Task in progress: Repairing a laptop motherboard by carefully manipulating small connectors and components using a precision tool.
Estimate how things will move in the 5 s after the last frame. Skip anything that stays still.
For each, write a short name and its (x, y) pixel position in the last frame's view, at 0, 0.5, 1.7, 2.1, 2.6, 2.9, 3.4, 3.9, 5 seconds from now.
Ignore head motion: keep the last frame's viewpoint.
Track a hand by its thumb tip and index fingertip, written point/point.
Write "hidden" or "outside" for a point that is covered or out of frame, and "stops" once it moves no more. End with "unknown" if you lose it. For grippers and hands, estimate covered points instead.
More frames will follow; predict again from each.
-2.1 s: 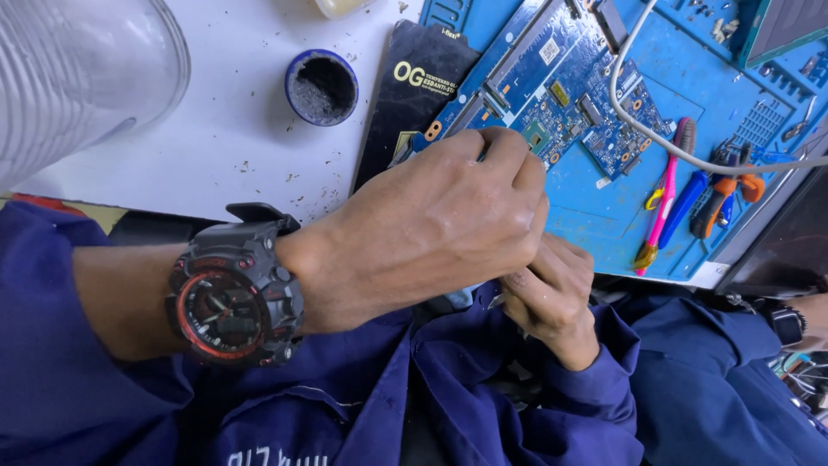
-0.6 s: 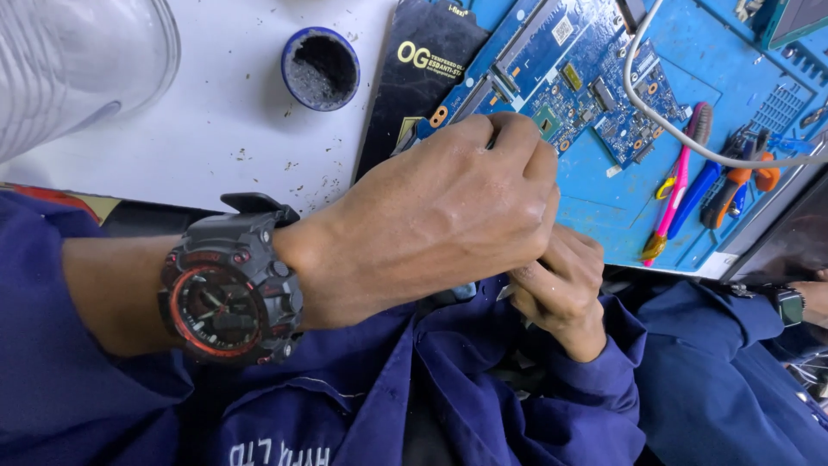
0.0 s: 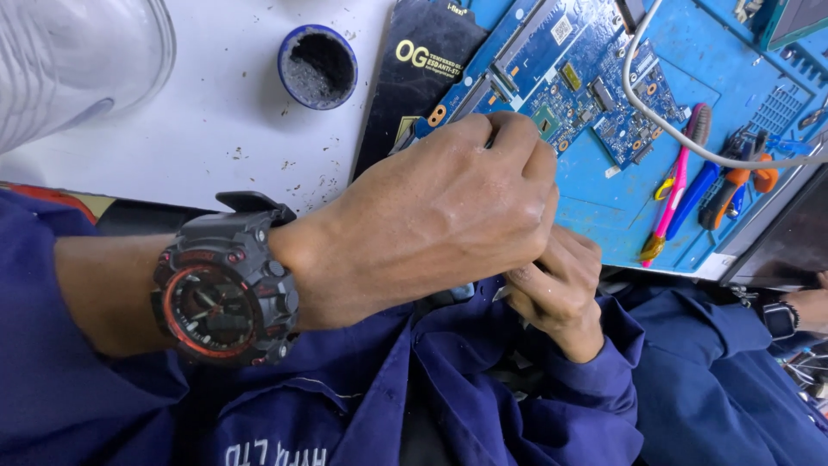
left hand: (509, 162)/(475, 199) (508, 162)/(482, 195) (525, 177)/(523, 204) (507, 178)/(503, 220) (500, 188)/(500, 220) (507, 187)/(495, 221) stops
right hand: (522, 263)/(508, 269) (525, 269)/(516, 266) (535, 249)/(539, 248) (526, 235)/(529, 237) (522, 230)/(532, 248) (515, 231)/(531, 254) (515, 230)/(533, 257) (508, 233)/(529, 257) (508, 235)/(530, 261)

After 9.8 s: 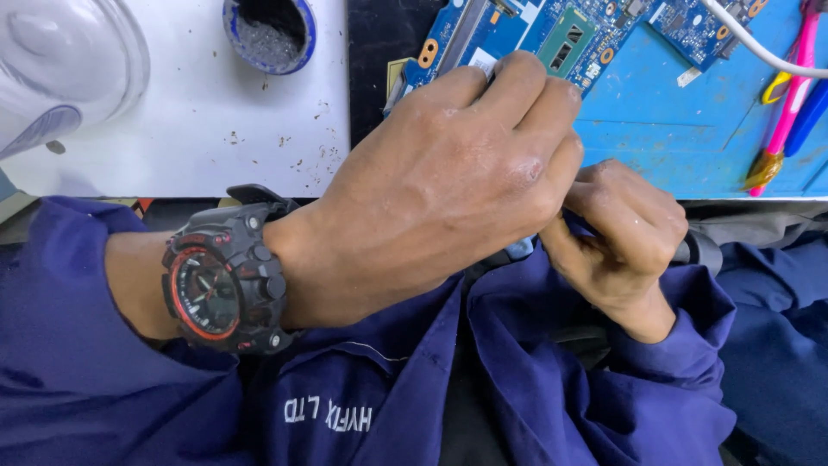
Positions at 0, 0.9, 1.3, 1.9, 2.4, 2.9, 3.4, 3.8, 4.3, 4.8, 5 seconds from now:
right hand: (537, 190)/(563, 212) (534, 191)/(563, 210) (538, 184)/(568, 210) (535, 190)/(565, 215) (538, 185)/(564, 209) (540, 184)/(566, 211) (536, 190)/(565, 211) (558, 171)/(576, 186) (539, 180)/(567, 199) stops

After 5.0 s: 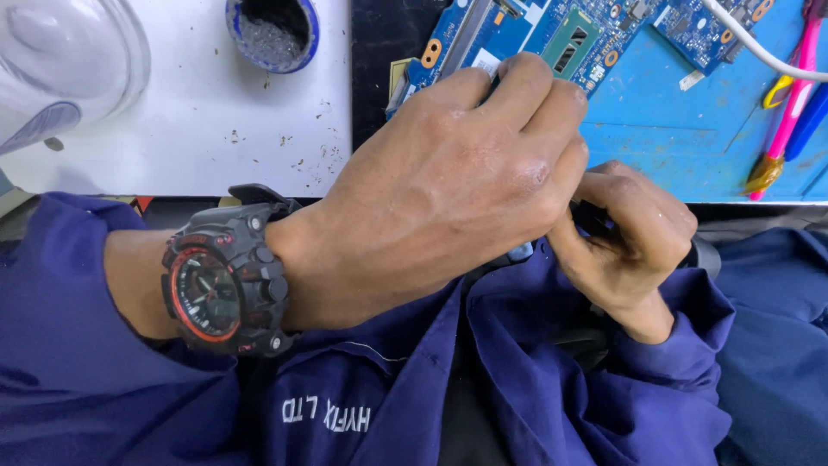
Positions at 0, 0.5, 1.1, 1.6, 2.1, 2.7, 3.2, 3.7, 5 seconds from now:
left hand: (528, 121)/(513, 162) (527, 125)/(515, 165) (525, 124)/(515, 161) (527, 121)/(517, 156) (527, 125)/(515, 159) (525, 122)/(515, 159) (581, 171)/(545, 192) (633, 214)/(577, 214) (553, 167)/(650, 118)
right hand: (540, 185)/(567, 201) (538, 187)/(570, 205) (527, 199)/(566, 212) (526, 199)/(566, 212) (526, 196)/(561, 204) (526, 193)/(561, 200) (589, 216)/(622, 205) (607, 228)/(636, 218) (539, 193)/(591, 143)

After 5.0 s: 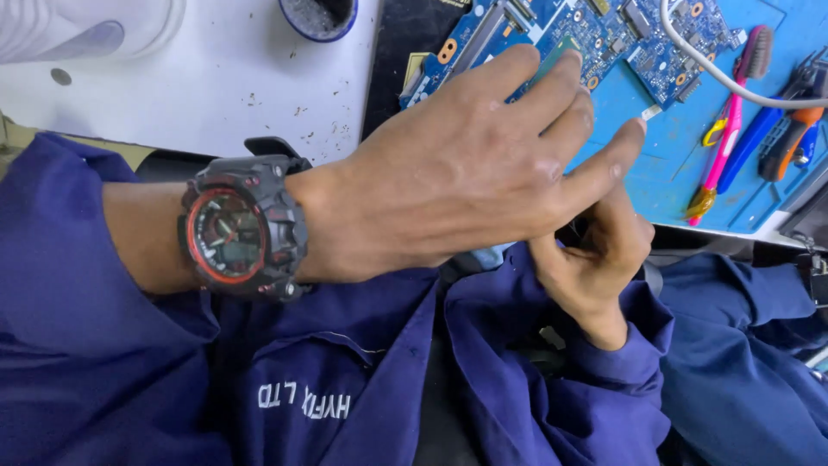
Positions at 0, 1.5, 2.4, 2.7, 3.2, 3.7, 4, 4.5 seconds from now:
left hand: (551, 163)/(636, 125) (534, 154)/(626, 103) (534, 156)/(630, 103) (535, 157)/(626, 105) (535, 155)/(629, 105) (532, 155)/(627, 105) (533, 156)/(625, 104) (541, 137)/(629, 87)
right hand: (531, 192)/(578, 153) (511, 206)/(544, 229) (509, 208)/(537, 234) (509, 207)/(538, 238) (506, 211)/(538, 244) (513, 206)/(550, 246) (514, 207)/(547, 239) (569, 188)/(581, 193)

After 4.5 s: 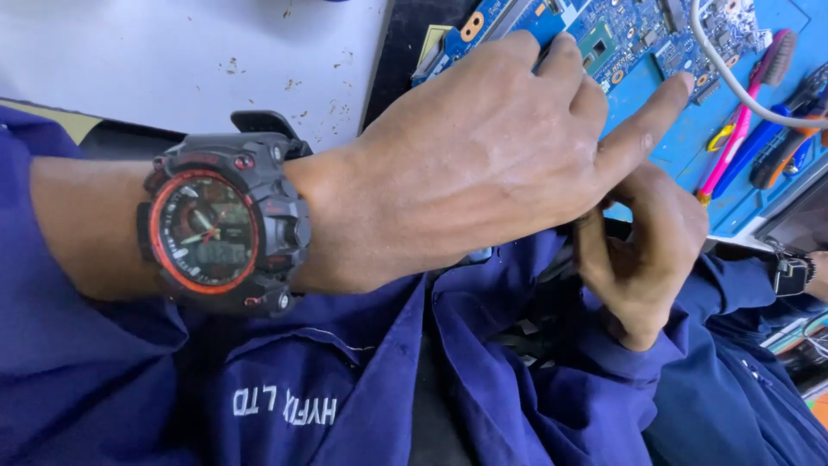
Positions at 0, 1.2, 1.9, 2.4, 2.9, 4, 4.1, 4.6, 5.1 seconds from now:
right hand: (589, 184)/(600, 190) (554, 187)/(586, 225) (547, 184)/(572, 177) (555, 190)/(579, 225) (548, 190)/(569, 226) stops

